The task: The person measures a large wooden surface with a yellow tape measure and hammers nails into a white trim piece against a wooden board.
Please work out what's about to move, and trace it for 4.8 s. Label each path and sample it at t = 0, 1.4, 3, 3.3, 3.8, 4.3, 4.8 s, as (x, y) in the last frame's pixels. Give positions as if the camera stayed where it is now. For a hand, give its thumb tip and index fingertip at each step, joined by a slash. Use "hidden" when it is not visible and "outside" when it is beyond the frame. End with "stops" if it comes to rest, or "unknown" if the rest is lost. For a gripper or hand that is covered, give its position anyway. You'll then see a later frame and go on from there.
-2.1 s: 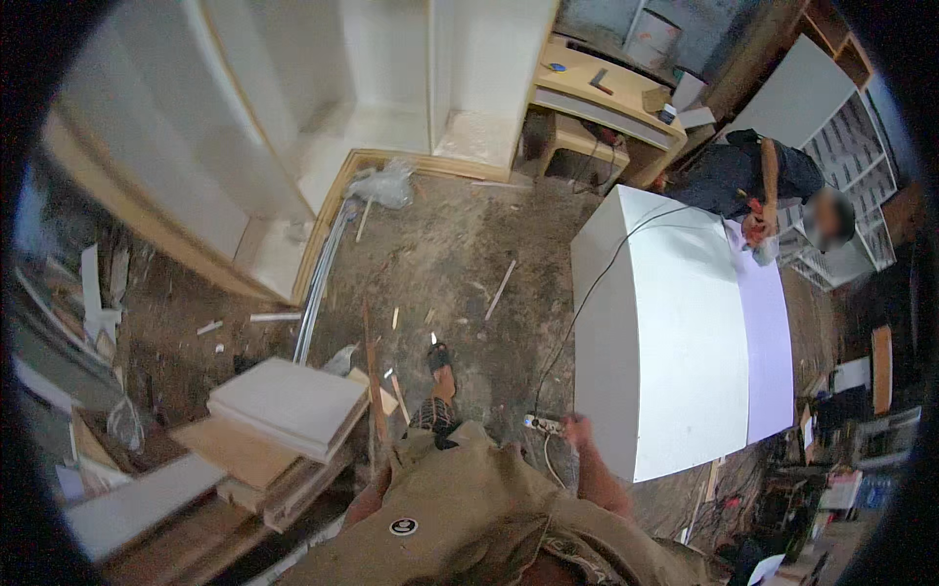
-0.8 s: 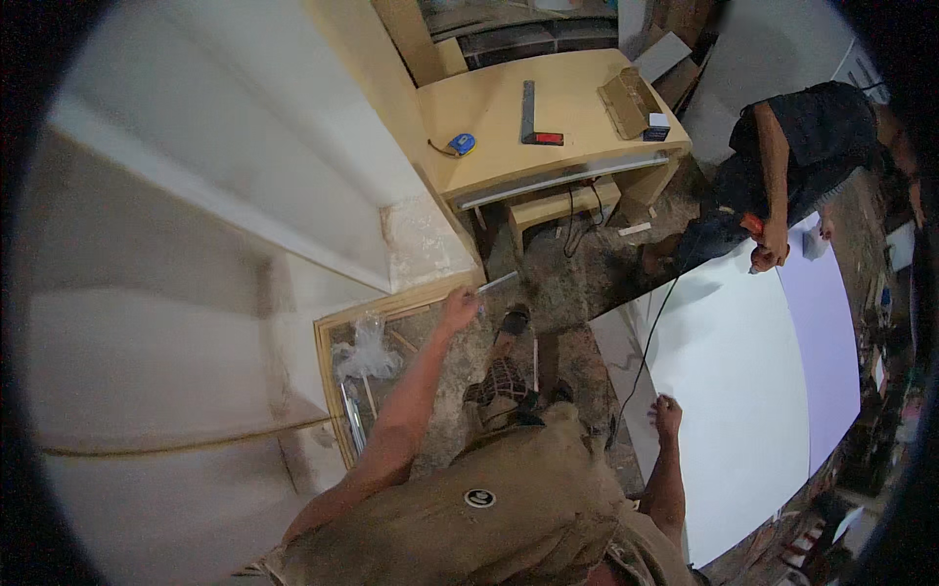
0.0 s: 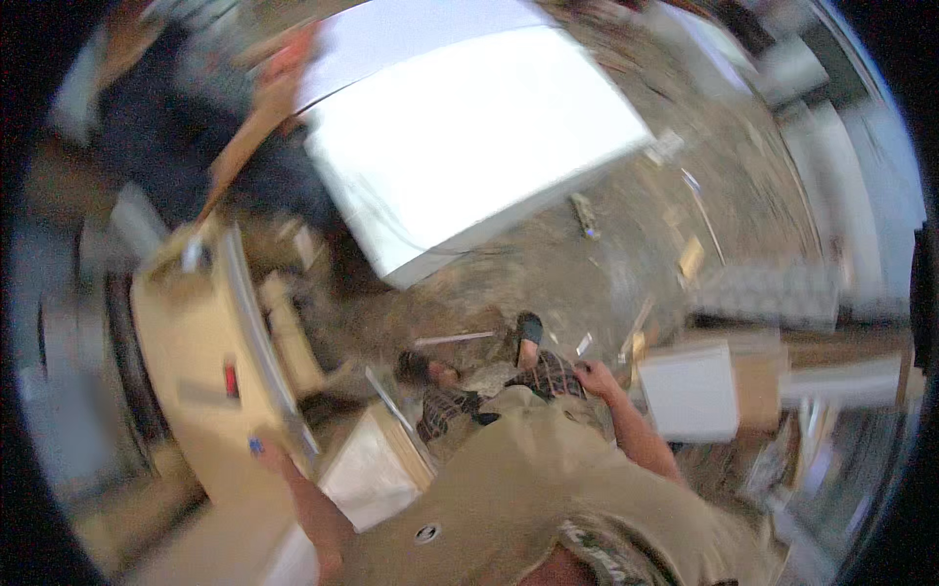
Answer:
blue and yellow tape measure: (255, 445) (747, 189) (768, 126) (774, 130) (780, 138) (789, 126) (792, 125)
left hand: (270, 433)/(264, 441) (721, 187)/(713, 196) (754, 137)/(748, 141) (768, 140)/(761, 145) (774, 144)/(769, 149) (784, 132)/(780, 138) (789, 128)/(788, 135)
right hand: (577, 370)/(576, 365) (728, 195)/(728, 199) (763, 132)/(760, 135) (771, 140)/(768, 144) (779, 151)/(778, 155) (792, 137)/(788, 138) (785, 134)/(783, 132)

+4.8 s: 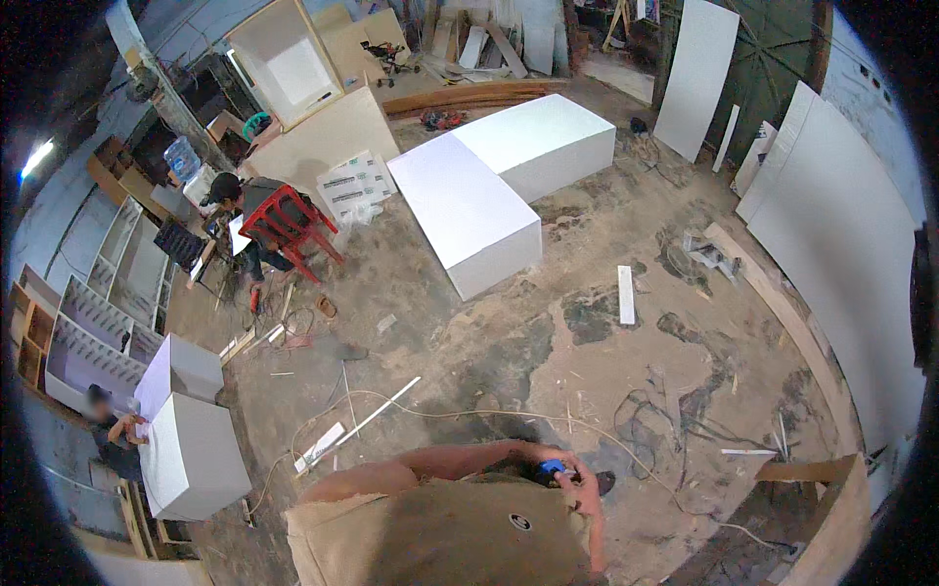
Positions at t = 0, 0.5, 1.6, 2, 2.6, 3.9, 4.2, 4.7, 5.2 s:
blue and yellow tape measure: (552, 469) (628, 476) (719, 496) (759, 527) outside (819, 570) hidden hidden hidden
left hand: (574, 459)/(578, 475) (636, 471)/(640, 474) (719, 503)/(713, 508) (741, 516)/(737, 515) outside unknown
right hand: (560, 476)/(569, 461) (640, 481)/(641, 477) (716, 514)/(712, 514) outside outside unknown

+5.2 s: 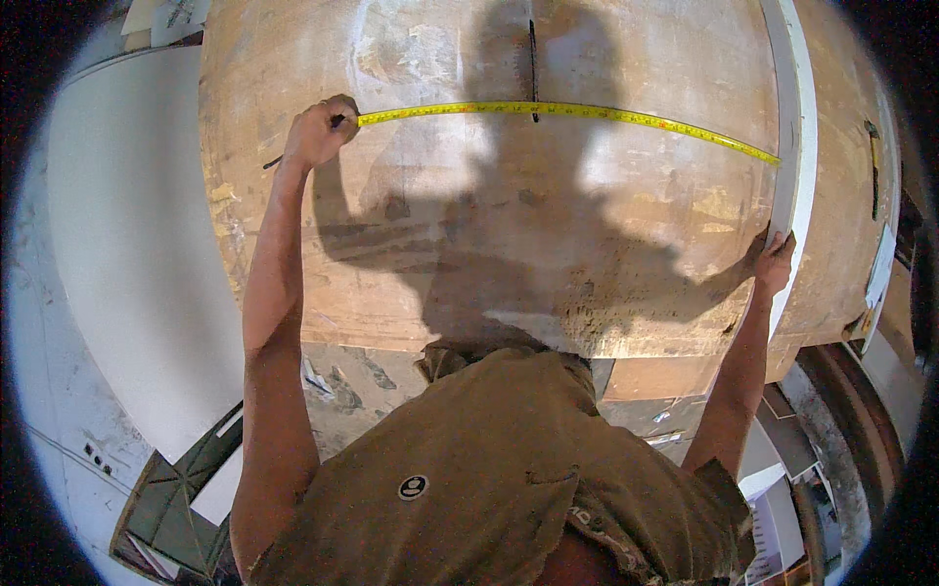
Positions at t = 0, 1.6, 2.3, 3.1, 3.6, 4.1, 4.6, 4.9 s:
long white board with wooden edge: (795, 158) (802, 157) (804, 171) (811, 164) (812, 168) (812, 168) (779, 187) (769, 179)
left hand: (349, 124)/(349, 122) (353, 121)/(353, 123) (355, 126)/(354, 129) (364, 120)/(365, 120) (367, 119)/(367, 118) (365, 120)/(367, 118) (345, 118)/(342, 123) (343, 112)/(339, 119)
right hand: (778, 233)/(790, 229) (786, 248)/(798, 239) (775, 248)/(796, 249) (778, 244)/(799, 250) (778, 244)/(803, 250) (780, 245)/(803, 249) (764, 239)/(785, 230) (763, 236)/(784, 227)

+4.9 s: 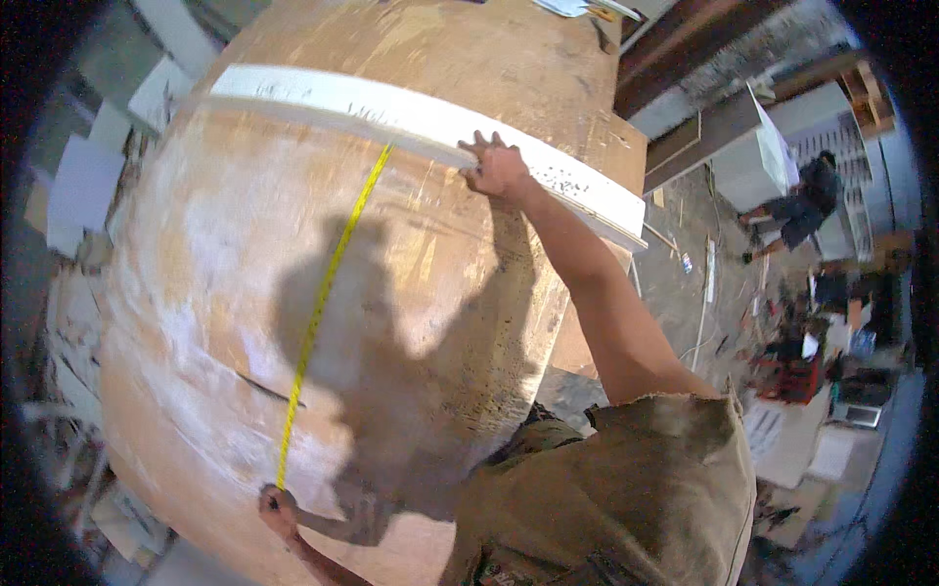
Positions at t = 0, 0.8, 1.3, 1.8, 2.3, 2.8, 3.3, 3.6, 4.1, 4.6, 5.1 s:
blue and yellow tape measure: (274, 500) (275, 494) (277, 497) (278, 497) (272, 463) (341, 477) (413, 398) (434, 375) stops
long white board with wooden edge: (437, 129) (405, 108) (403, 106) (405, 107) (469, 98) (465, 127) (443, 124) (433, 121) (416, 126) (450, 146) (452, 134)
left hand: (277, 491)/(281, 495) (278, 484)/(279, 482) (279, 486)/(279, 484) (281, 486)/(279, 483) (276, 463)/(276, 465) (345, 463)/(321, 472) (417, 382)/(381, 398) (496, 244)/(453, 245) (461, 173)/(433, 177) (459, 160)/(430, 179) (463, 151)/(432, 170)
right hand: (468, 173)/(463, 143) (475, 152)/(470, 120) (479, 151)/(473, 118) (475, 155)/(473, 119) (506, 156)/(513, 130) (468, 171)/(457, 142) (459, 176)/(449, 144) (457, 173)/(457, 153) (459, 168)/(459, 156) (436, 53)/(432, 57) (440, 5)/outside

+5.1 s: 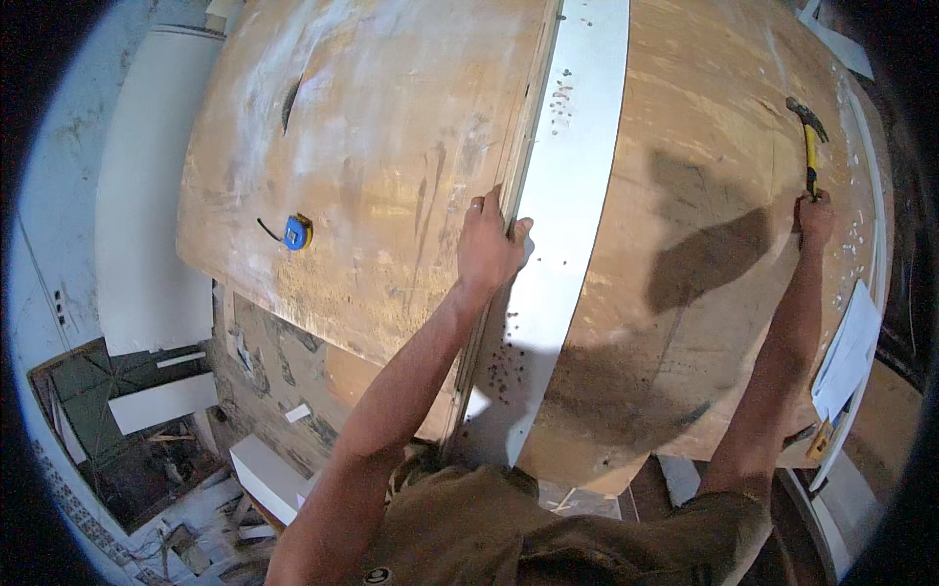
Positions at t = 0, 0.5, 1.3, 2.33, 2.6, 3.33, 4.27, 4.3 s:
long white board with wooden edge: (555, 205) (530, 270) (532, 281) (529, 274) (531, 274) (527, 265) (527, 222) (527, 219)
claw hammer with yellow and black handle: (811, 154) (684, 334) (534, 443) (538, 438) (531, 420) (580, 378) (597, 111) (596, 104)
left hand: (527, 223)/(494, 189) (533, 215)/(500, 179) (540, 213)/(511, 179) (539, 215)/(510, 179) (540, 214)/(511, 179) (535, 216)/(508, 176) (537, 225)/(511, 167) (537, 223)/(511, 165)
right hand: (803, 185)/(816, 187) (660, 360)/(674, 352) (530, 462)/(537, 461) (525, 457)/(537, 449) (527, 450)/(538, 451) (563, 401)/(567, 403) (601, 134)/(615, 147) (602, 127)/(617, 138)

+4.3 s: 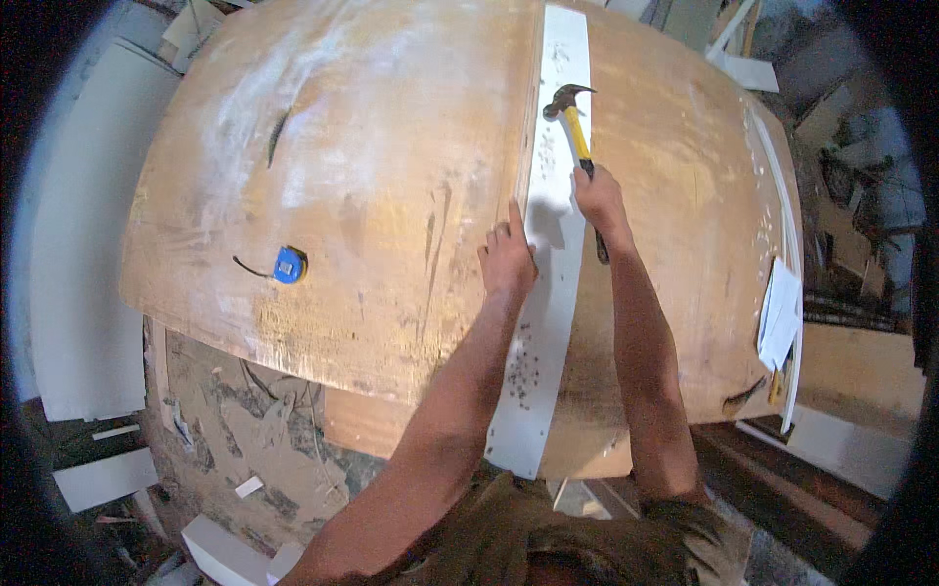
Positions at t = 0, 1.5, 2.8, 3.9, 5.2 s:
blue and yellow tape measure: (289, 265) (289, 265) (289, 265) (289, 265) (324, 269)
long white board with wooden edge: (553, 237) (552, 227) (551, 227) (543, 259) (543, 259)
claw hammer with yellow and black handle: (582, 154) (559, 81) (630, 247) (641, 283) (641, 283)
left hand: (528, 251)/(509, 202) (526, 255)/(513, 211) (530, 249)/(513, 204) (263, 468)/(254, 460) (325, 287)/(336, 252)
right hand: (582, 171)/(589, 179) (565, 94)/(575, 102) (626, 250)/(624, 260) (426, 388)/(434, 366) (389, 384)/(405, 366)

